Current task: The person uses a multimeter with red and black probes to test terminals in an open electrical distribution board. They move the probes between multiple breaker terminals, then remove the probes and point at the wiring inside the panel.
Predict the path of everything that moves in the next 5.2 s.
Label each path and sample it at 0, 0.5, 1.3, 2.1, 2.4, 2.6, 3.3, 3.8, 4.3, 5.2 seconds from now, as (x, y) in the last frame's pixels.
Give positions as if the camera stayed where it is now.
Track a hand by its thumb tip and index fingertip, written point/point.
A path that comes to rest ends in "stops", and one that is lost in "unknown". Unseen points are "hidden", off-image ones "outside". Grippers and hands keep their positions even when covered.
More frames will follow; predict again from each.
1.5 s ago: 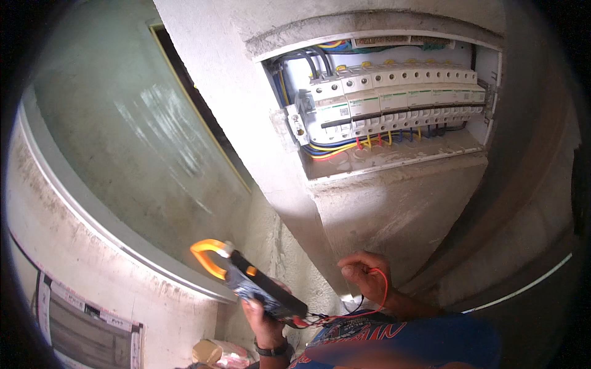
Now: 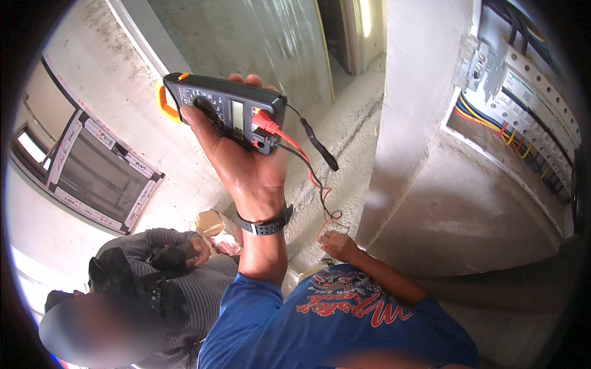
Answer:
black clamp multimeter with orange jaws: (222, 111) (224, 117) (246, 116) (281, 113) (327, 130) (352, 161) (397, 191) (390, 190) (393, 203) (393, 181)
red and black test probe leads: (320, 194) (307, 211) (310, 204) (352, 222) (385, 227) (395, 237) (431, 211) (414, 216) (411, 223) (405, 205)
left hand: (181, 114)/(211, 82) (185, 117)/(208, 87) (208, 116)/(234, 85) (242, 121)/(289, 89) (280, 130)/(312, 101) (307, 154)/(351, 139) (328, 196)/(351, 188) (334, 210)/(356, 182) (338, 222)/(372, 194) (320, 179)/(371, 192)
right hand: (323, 249)/(321, 242) (327, 263)/(323, 251) (329, 190)/(330, 171) (487, 128)/(481, 121) (541, 103)/(531, 95) (536, 90)/(527, 87) (495, 19)/(493, 22) outside outside/(431, 1) outside/(478, 9)

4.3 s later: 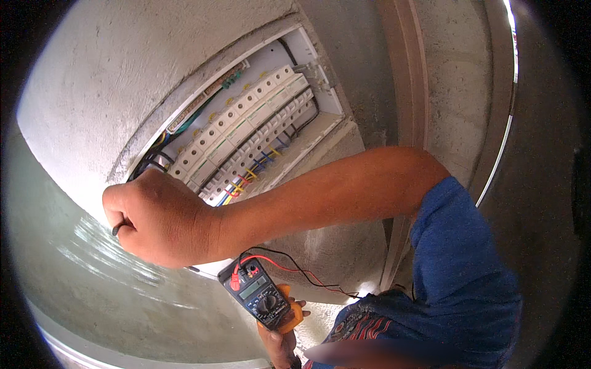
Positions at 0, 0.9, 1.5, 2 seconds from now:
black clamp multimeter with orange jaws: (260, 295) (247, 288) (243, 285) (236, 286)
red and black test probe leads: (303, 271) (291, 270) (285, 243) (284, 244)
left hand: (274, 331)/(273, 294) (242, 328)/(272, 293) (239, 321)/(282, 291) (231, 320)/(276, 295)
right hand: (126, 230)/(134, 229) (135, 185)/(145, 186) (162, 176)/(137, 162) (163, 190)/(139, 178)

